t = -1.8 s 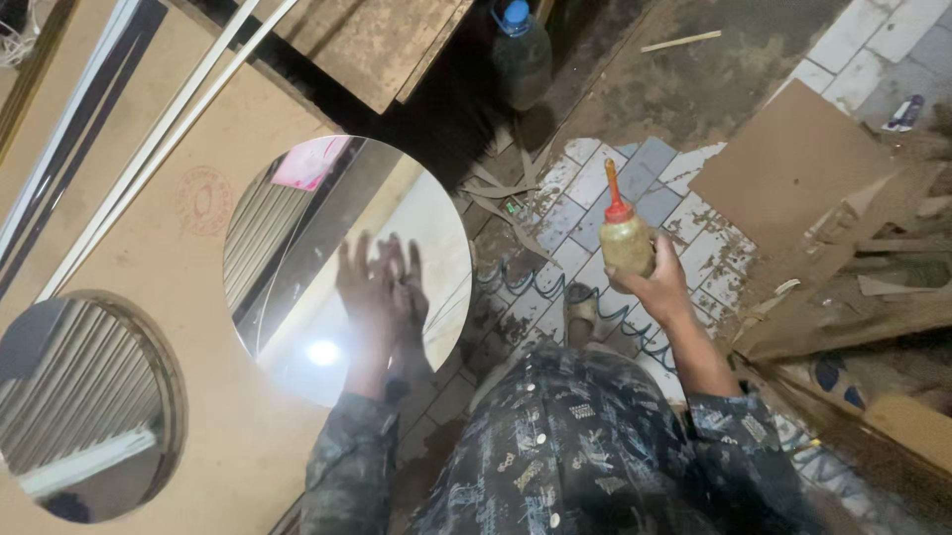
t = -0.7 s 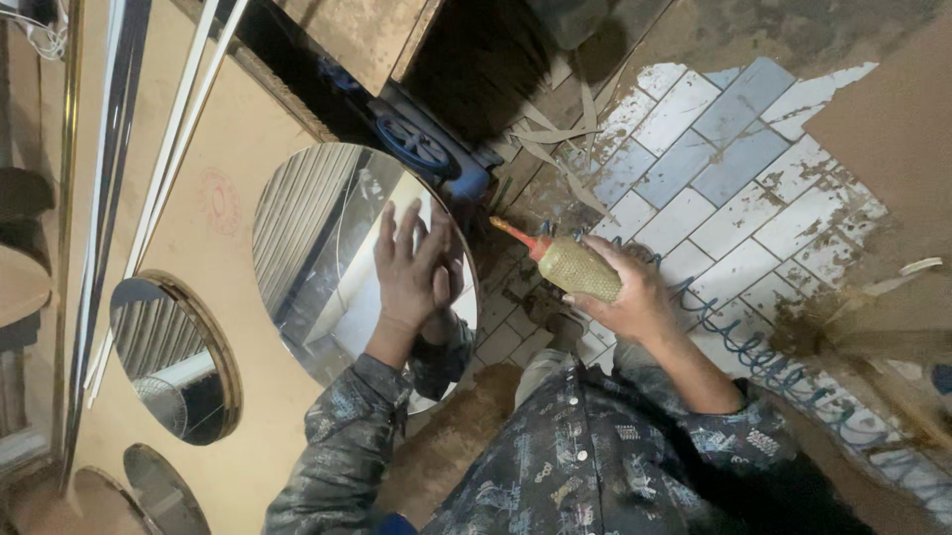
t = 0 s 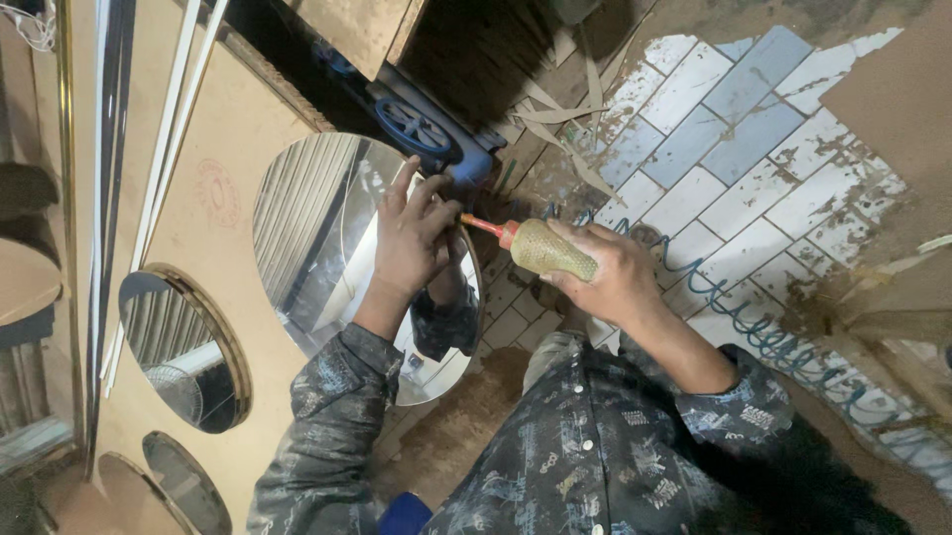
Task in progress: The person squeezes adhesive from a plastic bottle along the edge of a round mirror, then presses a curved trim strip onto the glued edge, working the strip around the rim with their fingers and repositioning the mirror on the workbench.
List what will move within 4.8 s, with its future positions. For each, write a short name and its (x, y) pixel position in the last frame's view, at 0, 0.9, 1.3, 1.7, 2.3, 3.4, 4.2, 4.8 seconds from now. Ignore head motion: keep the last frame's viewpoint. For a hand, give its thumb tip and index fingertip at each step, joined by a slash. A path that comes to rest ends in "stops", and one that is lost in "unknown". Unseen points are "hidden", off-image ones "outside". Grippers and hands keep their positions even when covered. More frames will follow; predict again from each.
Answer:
large round mirror: (367, 269) (358, 270) (354, 280) (353, 291) (342, 293) (331, 310) (325, 302) (322, 310)
plastic glue bottle with red nozzle: (549, 250) (548, 282) (513, 254) (509, 275) (514, 309) (498, 331) (486, 332) (495, 355)
left hand: (443, 235)/(456, 212) (453, 242)/(462, 227) (423, 200)/(432, 191) (430, 221)/(440, 216) (412, 220)/(425, 217) (416, 269)/(429, 256) (350, 206)/(366, 192) (378, 234)/(393, 223)
right hand: (546, 282)/(553, 227) (547, 314)/(560, 263) (515, 282)/(526, 234) (510, 298)/(523, 253) (511, 333)/(522, 288) (496, 345)/(502, 303) (481, 338)/(484, 297) (494, 374)/(501, 332)

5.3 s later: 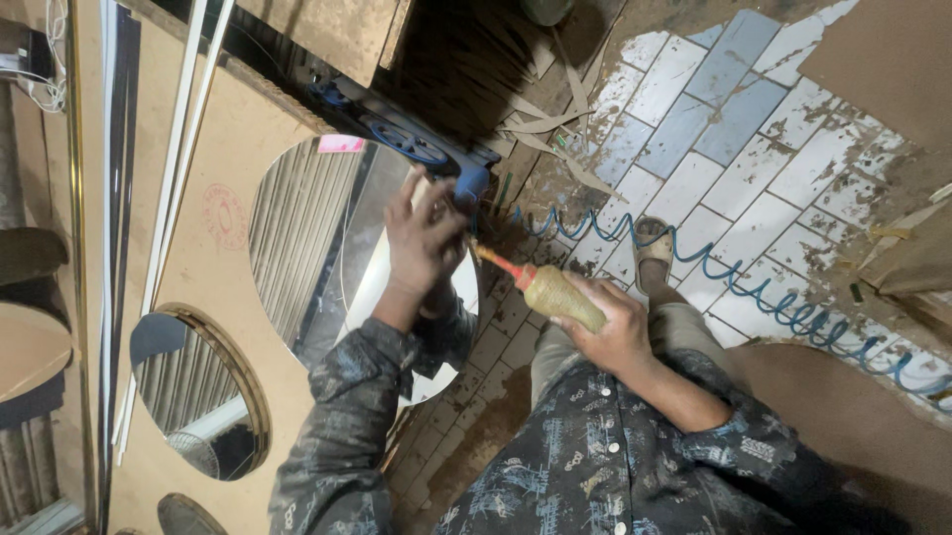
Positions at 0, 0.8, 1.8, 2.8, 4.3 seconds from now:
large round mirror: (364, 270) (360, 267) (359, 266) (344, 280) (358, 260)
plastic glue bottle with red nozzle: (561, 297) (523, 246) (517, 274) (544, 323) (507, 201)
left hand: (455, 231)/(461, 224) (434, 209)/(440, 197) (423, 202)/(435, 189) (341, 139)/(337, 124) (259, 215)/(225, 219)
right hand: (557, 318)/(568, 270) (521, 266)/(525, 217) (521, 261)/(490, 262) (552, 327)/(542, 288) (505, 221)/(508, 175)

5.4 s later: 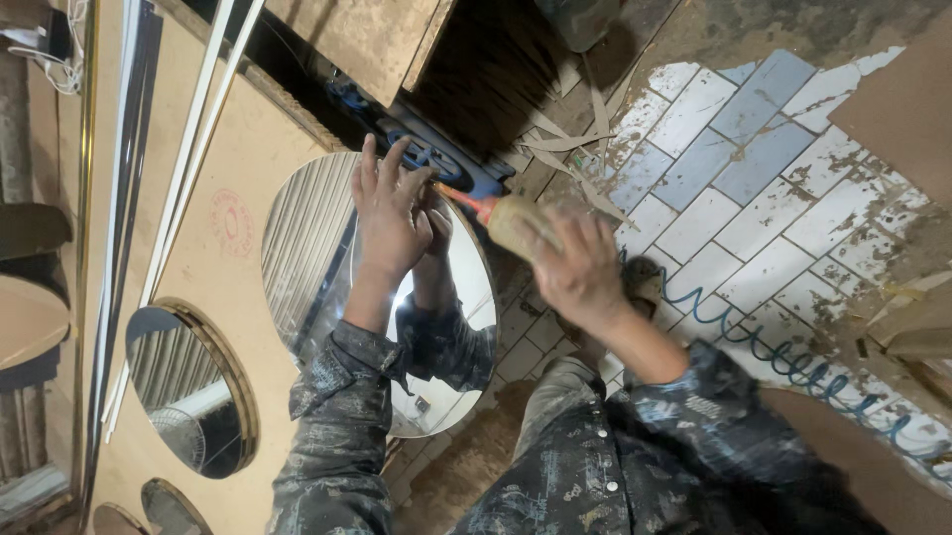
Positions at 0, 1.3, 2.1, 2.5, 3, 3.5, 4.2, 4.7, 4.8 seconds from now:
plastic glue bottle with red nozzle: (522, 227) (540, 307) (527, 322) (529, 324) (526, 332) (545, 370) (558, 285) (531, 222) (528, 220)
left hand: (414, 213)/(434, 174) (411, 214)/(437, 181) (411, 215)/(437, 183) (410, 213)/(435, 182) (409, 214)/(435, 184) (412, 208)/(434, 187) (416, 233)/(428, 198) (405, 218)/(426, 188) (409, 218)/(428, 189)
right hand: (533, 251)/(518, 220) (559, 311)/(546, 277) (547, 284)/(502, 289) (539, 314)/(513, 286) (512, 339)/(539, 312) (540, 381)/(557, 349) (563, 299)/(573, 262) (531, 236)/(536, 195) (529, 238)/(536, 196)

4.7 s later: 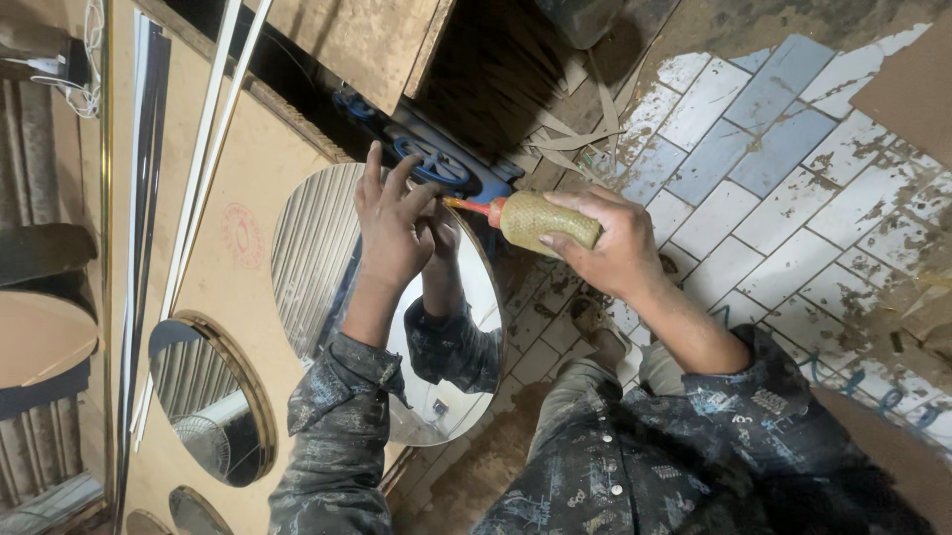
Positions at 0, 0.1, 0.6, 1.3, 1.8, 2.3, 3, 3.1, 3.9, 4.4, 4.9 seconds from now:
large round mirror: (387, 302) (386, 302) (386, 304) (391, 310) (389, 319) (389, 329) (379, 342) (379, 340) (384, 312) (385, 310) (370, 339)
plastic glue bottle with red nozzle: (546, 223) (543, 221) (560, 254) (580, 313) (582, 367) (558, 425) (537, 438) (543, 432) (601, 408) (611, 440) (609, 511)
left hand: (417, 223)/(437, 191) (421, 223)/(439, 193) (451, 238)/(461, 218) (472, 272)/(484, 255) (481, 316)/(498, 296) (499, 354)/(510, 346) (476, 392)/(496, 379) (477, 379)/(500, 367) (406, 194)/(430, 163) (485, 328)/(525, 308) (470, 414)/(509, 419)
right hand: (547, 237)/(551, 194) (545, 239)/(550, 195) (563, 273)/(570, 232) (583, 334)/(599, 297) (583, 384)/(604, 356) (561, 440)/(585, 423) (540, 454)/(558, 427) (549, 448)/(565, 418) (605, 442)/(640, 384) (610, 478)/(656, 417) outside/(657, 500)

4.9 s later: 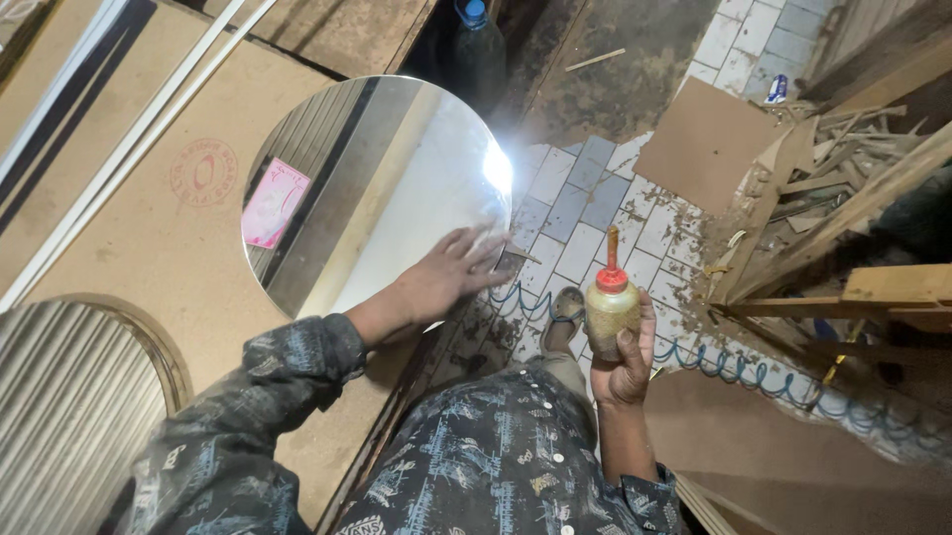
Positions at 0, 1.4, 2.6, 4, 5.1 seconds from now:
large round mirror: (376, 208) (380, 192) (373, 197) (373, 180) (367, 183)
plastic glue bottle with red nozzle: (611, 315) (618, 341) (665, 291) (575, 236) (505, 120)
left hand: (472, 281)/(511, 268) (411, 316)/(417, 314) (377, 76)/(377, 41) (415, 135)/(436, 108) (369, 126)/(385, 91)
right hand: (623, 335)/(640, 293) (632, 364)/(639, 317) (681, 310)/(678, 271) (592, 243)/(590, 218) (505, 129)/(511, 107)

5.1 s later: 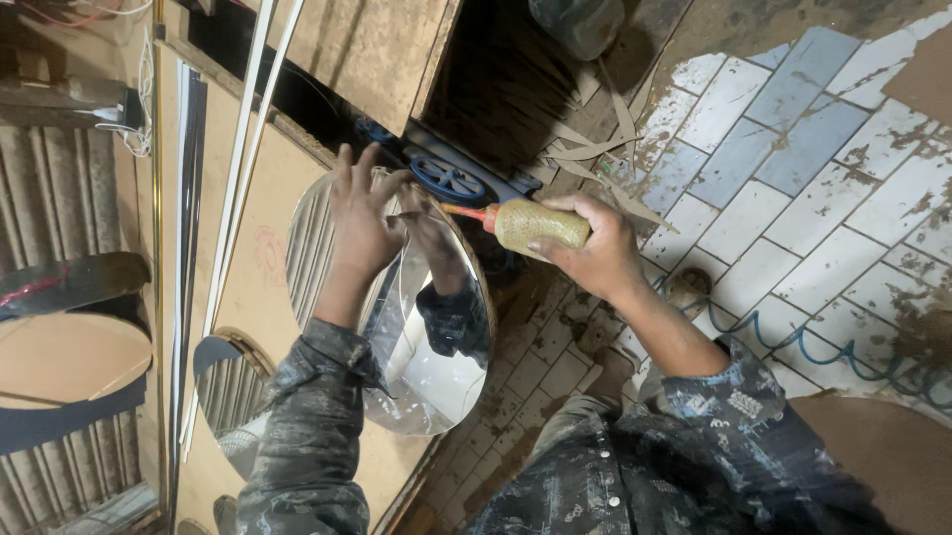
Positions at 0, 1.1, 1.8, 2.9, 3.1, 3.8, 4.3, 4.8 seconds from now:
large round mirror: (388, 300) (387, 301) (392, 306) (384, 322) (385, 323) (384, 303) (382, 286) (378, 310)
plastic glue bottle with red nozzle: (537, 227) (505, 189) (572, 300) (552, 408) (547, 428) (567, 421) (587, 384) (583, 344)
left hand: (395, 221)/(407, 176) (412, 219)/(427, 183) (456, 276)/(478, 250) (485, 340)/(498, 327) (480, 363)/(498, 352) (461, 240)/(485, 231) (360, 164)/(359, 137) (465, 271)/(480, 261)
right hand: (535, 243)/(550, 204) (506, 201)/(516, 161) (558, 312)/(580, 275) (545, 420)/(574, 409) (539, 431)/(569, 421) (567, 436)/(593, 412) (587, 401)/(609, 375) (577, 357)/(606, 334)

